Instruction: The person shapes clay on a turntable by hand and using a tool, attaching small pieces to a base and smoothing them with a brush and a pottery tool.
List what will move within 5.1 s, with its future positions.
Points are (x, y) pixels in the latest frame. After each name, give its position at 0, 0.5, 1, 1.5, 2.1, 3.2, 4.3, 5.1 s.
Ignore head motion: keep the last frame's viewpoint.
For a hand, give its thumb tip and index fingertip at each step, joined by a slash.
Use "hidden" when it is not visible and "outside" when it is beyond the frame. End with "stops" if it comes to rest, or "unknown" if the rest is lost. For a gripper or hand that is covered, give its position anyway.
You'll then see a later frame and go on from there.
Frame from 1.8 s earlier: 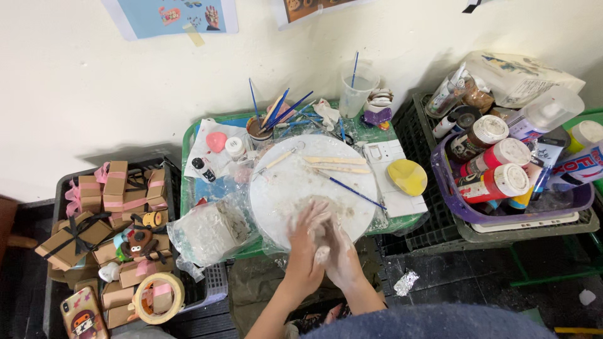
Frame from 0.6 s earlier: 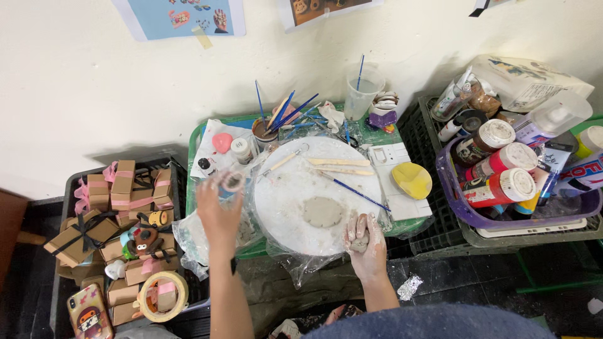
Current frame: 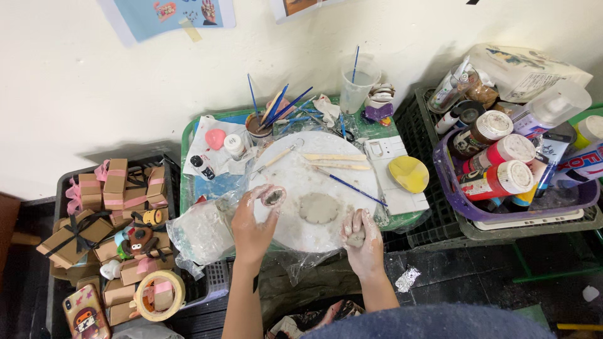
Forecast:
grey clay ball: (355, 239) (336, 240) (334, 244) hidden hidden (371, 201) hidden hidden
small pink cup: (273, 197) (306, 229) (312, 235) (337, 220) (320, 220) (277, 206) stops
wooden sculpting sticks: (336, 161) (336, 161) (336, 161) (336, 161) (336, 161) (336, 161) (332, 156) (377, 138)
blue paintbrush: (352, 187) (352, 187) (352, 187) (352, 187) (352, 187) (352, 187) (352, 187) (289, 144)
clump of grey clay scraps: (273, 197) (306, 229) (312, 235) (340, 218) (320, 220) (276, 205) stops
left hand: (276, 208)/(266, 187) (318, 232)/(304, 209) (311, 234)/(305, 223) (329, 236)/(326, 210) (328, 236)/(318, 208) (287, 212)/(272, 184) (266, 204)/(265, 183) (270, 159)/(276, 147)
right hand: (367, 209)/(359, 227) (318, 243)/(317, 214) (308, 251)/(312, 219) (326, 237)/(334, 207) (320, 234)/(322, 199) (352, 199)/(364, 180) (350, 168)/(342, 148) (384, 160)/(390, 156)

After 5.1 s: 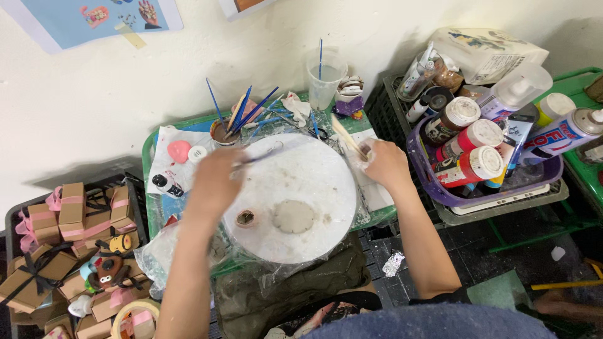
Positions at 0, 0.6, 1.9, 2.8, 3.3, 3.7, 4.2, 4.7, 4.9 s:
grey clay ball: hidden (365, 153) (329, 154) hidden hidden (264, 210) stops
small pink cup: (246, 219) (246, 219) (242, 225) (257, 226) (300, 215) (309, 218) (311, 223) (309, 223) (308, 228)
wooden sculpting sticks: (349, 138) (347, 165) hidden (346, 163) stops
blue paintbrush: (254, 158) (199, 206) (203, 201) stops
clump of grey clay scraps: (245, 218) (245, 218) (242, 225) (256, 226) (302, 215) (309, 217) (312, 223) (308, 223) (307, 228)
left hand: (238, 173)/(243, 160) (196, 227)/(189, 221) (256, 221)/(241, 215) (270, 220)/(261, 213) (297, 232)/(289, 211) (300, 232)/(298, 218) (303, 236)/(300, 224) (303, 242)/(298, 214) (307, 243)/(301, 217)
right hand: (358, 159)/(363, 154) (351, 153)/(356, 152) (315, 145)/(316, 158) (257, 247)/(254, 208) (293, 236)/(293, 202) (295, 228)/(296, 217) (297, 222)/(301, 214) (300, 236)/(297, 206) (305, 236)/(296, 212)

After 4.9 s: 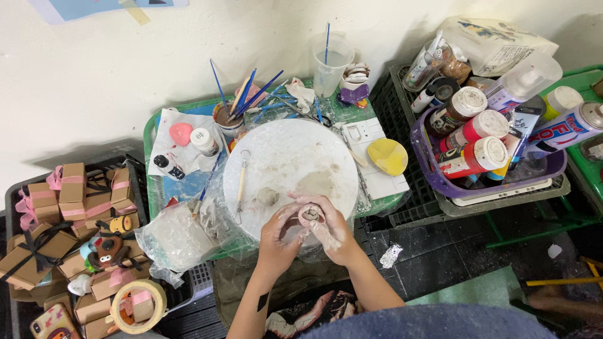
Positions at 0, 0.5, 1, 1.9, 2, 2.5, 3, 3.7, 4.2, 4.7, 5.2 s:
small pink cup: (311, 216) (310, 219) (312, 214) (301, 258) (299, 262) (306, 234) (298, 218) (311, 137) (309, 140) (311, 138) (317, 137)
clump of grey clay scraps: (311, 215) (310, 219) (312, 214) (301, 258) (299, 262) (307, 233) (298, 216) (310, 135) (309, 138) (310, 137) hidden
left hand: (309, 231)/(304, 205) (305, 233)/(305, 215) (307, 232)/(305, 208) (295, 271)/(291, 244) (292, 275)/(290, 250) (295, 245)/(297, 228) (291, 232)/(282, 212) (274, 194)/(271, 178) stops
right hand: (308, 224)/(300, 199) (306, 223)/(299, 209) (308, 216)/(299, 201) (303, 274)/(308, 246) (300, 278)/(303, 245) (303, 241)/(299, 222) (298, 235)/(296, 206) (302, 146)/(306, 120) (303, 144)/(308, 127) (303, 149)/(313, 127) (311, 149)/(314, 132)

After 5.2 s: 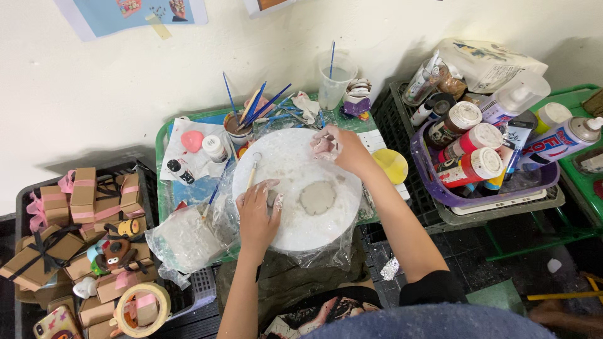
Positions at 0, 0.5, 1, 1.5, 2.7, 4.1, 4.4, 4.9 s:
small pink cup: (322, 145) (314, 147) (308, 143) (308, 142) (315, 144) (314, 137) (316, 133) (325, 140)
left hand: (279, 198)/(276, 183) (281, 200)/(277, 184) (282, 200)/(277, 184) (282, 201)/(278, 185) (282, 200)/(277, 185) (282, 201)/(278, 185) (282, 200)/(278, 185) (292, 153)/(299, 142)
right hand: (317, 156)/(319, 140) (316, 156)/(311, 141) (313, 148)/(302, 134) (312, 143)/(301, 130) (317, 145)/(311, 136) (313, 132)/(311, 127) (319, 128)/(316, 121) (333, 127)/(325, 127)

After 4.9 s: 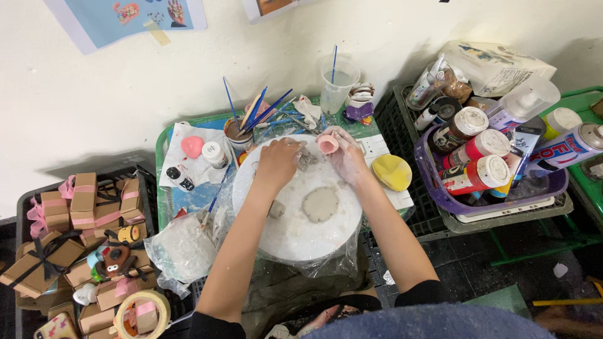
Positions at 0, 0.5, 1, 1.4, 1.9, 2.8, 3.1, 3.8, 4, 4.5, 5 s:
grey clay ball: (276, 209) (276, 209) (276, 209) (276, 209) (276, 209) (276, 209) (276, 209) (276, 209) (273, 203) (262, 215) (265, 226)
small pink cup: (327, 144) (334, 143) (334, 142) (338, 134) (364, 138) (370, 137) (371, 135) (368, 146) stops
left hand: (293, 157)/(300, 146) (302, 153)/(304, 140) (294, 151)/(301, 134) (302, 163)/(302, 148) (300, 177)/(303, 154) (304, 173)/(304, 155) (305, 170)/(302, 150) (269, 223)/(263, 197) (276, 221)/(270, 193) (266, 230)/(253, 213) (294, 255)/(276, 235)
right hand: (335, 131)/(327, 132) (342, 130)/(332, 131) (343, 130)/(333, 133) (351, 130)/(342, 127) (363, 138)/(366, 125) (361, 141)/(370, 137) (365, 139)/(374, 130) (363, 153)/(370, 139) (361, 157)/(372, 132) (360, 202)/(355, 183) (378, 224)/(373, 235)

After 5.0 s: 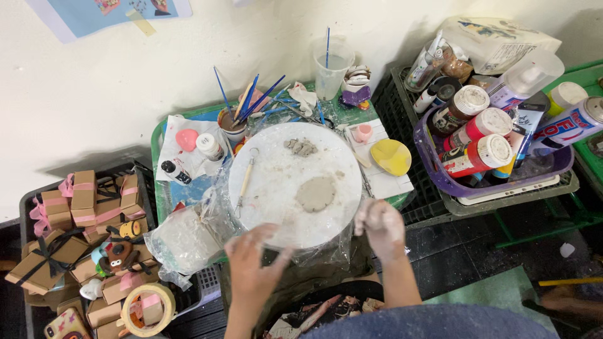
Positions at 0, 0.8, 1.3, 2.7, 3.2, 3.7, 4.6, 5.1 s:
grey clay ball: (263, 219) (268, 236) hidden hidden (315, 223) (293, 241) (333, 226) (309, 233)
left hand: (291, 247)/(272, 228) (276, 236)/(281, 223) (316, 228)/(306, 195) (314, 233)/(303, 197) (317, 241)/(307, 214) (274, 225)/(289, 245) (323, 251)/(316, 229) (307, 245)/(297, 225)
right hand: (377, 212)/(373, 224) (408, 202)/(388, 228) (350, 188)/(345, 176) (333, 219)/(324, 211) (342, 203)/(331, 218) (317, 230)/(308, 227) (346, 212)/(327, 231) (312, 242)/(302, 228)

